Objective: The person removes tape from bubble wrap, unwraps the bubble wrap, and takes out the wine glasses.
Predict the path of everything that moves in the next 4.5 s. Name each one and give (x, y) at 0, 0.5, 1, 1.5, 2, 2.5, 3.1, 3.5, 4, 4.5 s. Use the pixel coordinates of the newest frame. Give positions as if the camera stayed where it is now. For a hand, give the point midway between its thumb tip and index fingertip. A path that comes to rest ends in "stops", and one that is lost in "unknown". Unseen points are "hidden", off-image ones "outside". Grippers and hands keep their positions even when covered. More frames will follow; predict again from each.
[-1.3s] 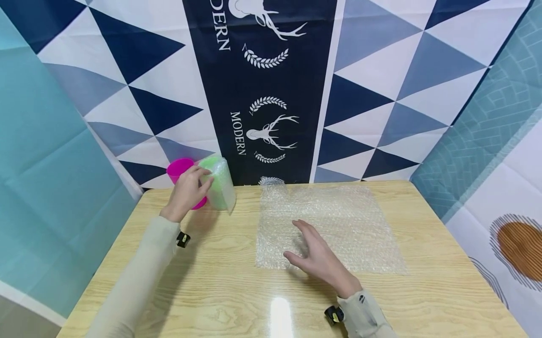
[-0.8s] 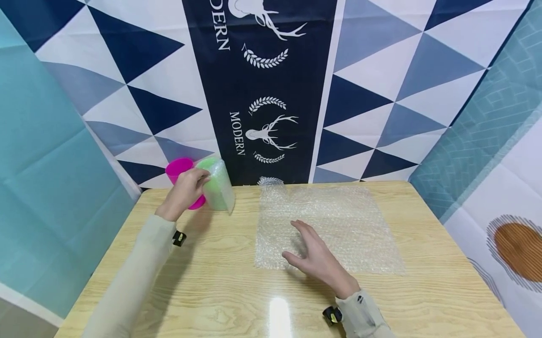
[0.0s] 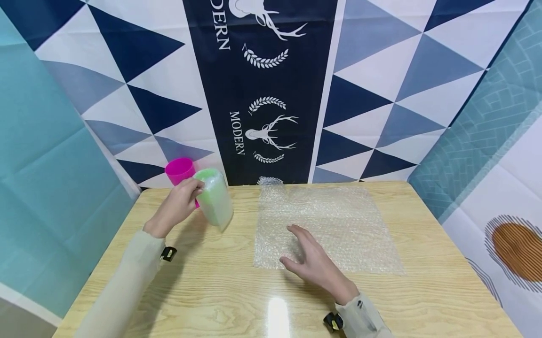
green plastic wine glass: (213, 196) (217, 210) (222, 227) (229, 242) (236, 251) (237, 257) (249, 266) (252, 257) (249, 249) hidden
clear bubble wrap sheet: (217, 202) (220, 215) (225, 234) (231, 251) (238, 261) (239, 267) (252, 277) (254, 267) (251, 259) hidden
left hand: (211, 191) (213, 205) (217, 225) (223, 244) (231, 255) (233, 263) (247, 274) (249, 261) (248, 253) unknown
right hand: (293, 242) (296, 244) (291, 239) (274, 238) (259, 247) (250, 259) (264, 267) (266, 256) (264, 249) unknown

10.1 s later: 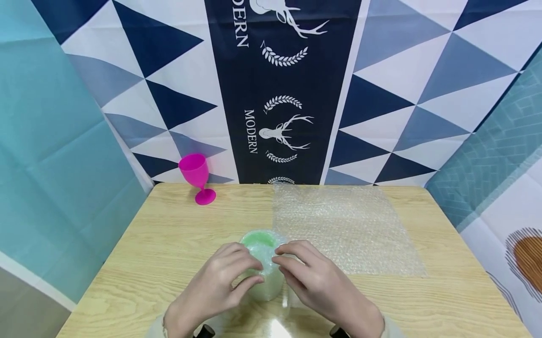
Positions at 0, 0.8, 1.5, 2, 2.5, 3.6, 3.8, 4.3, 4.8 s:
green plastic wine glass: (262, 260) (261, 259) (262, 260) (261, 259) (256, 265) (256, 273) (259, 273) (256, 270) (252, 268)
left hand: (273, 276) (282, 270) (274, 273) (268, 274) (263, 276) (261, 283) (264, 281) (265, 279) (255, 275)
right hand: (285, 265) (290, 261) (299, 261) (303, 260) (309, 259) (291, 263) (287, 265) (293, 272) (313, 264)

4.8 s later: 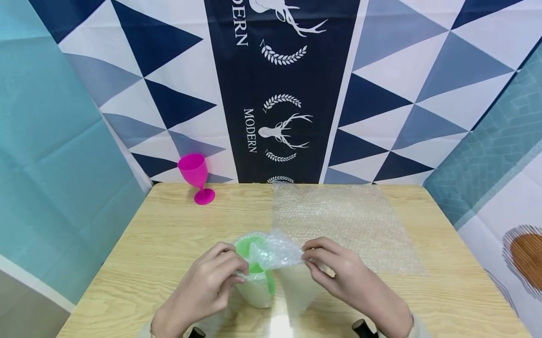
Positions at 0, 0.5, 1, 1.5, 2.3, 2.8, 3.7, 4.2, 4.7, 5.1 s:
clear bubble wrap sheet: (271, 263) (275, 259) (278, 259) (281, 258) (285, 256) (281, 256) (277, 252) (276, 240) stops
left hand: (256, 274) (254, 276) (249, 271) (238, 269) (240, 263) (209, 248) (190, 227) (201, 228) (196, 222) (189, 218)
right hand: (314, 261) (312, 254) (314, 248) (328, 242) (334, 239) (350, 238) (356, 215) (349, 212) (362, 209) (367, 206)

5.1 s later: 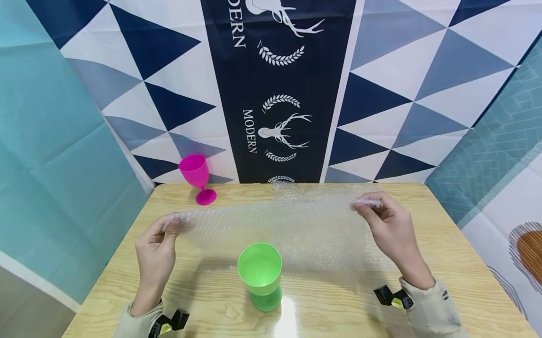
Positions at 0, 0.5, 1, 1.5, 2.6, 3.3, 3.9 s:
green plastic wine glass: (262, 276) (262, 276) (262, 276) (262, 276) (259, 272) (265, 273) (229, 254)
clear bubble wrap sheet: (279, 238) (282, 238) (292, 246) (312, 249) (315, 242) stops
left hand: (189, 218) (196, 216) (204, 216) (217, 226) (264, 281) (279, 286) (246, 262)
right hand: (366, 205) (361, 207) (358, 238) (380, 239) (380, 250) stops

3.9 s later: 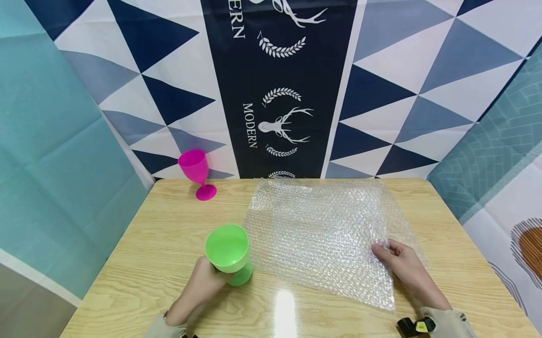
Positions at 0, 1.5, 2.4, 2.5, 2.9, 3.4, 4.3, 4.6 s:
green plastic wine glass: (229, 254) (204, 211) (214, 195) (215, 195) (217, 190) (221, 185) (223, 177) (223, 175)
left hand: (247, 260) (222, 224) (231, 206) (232, 206) (233, 199) (237, 197) (239, 190) (239, 188)

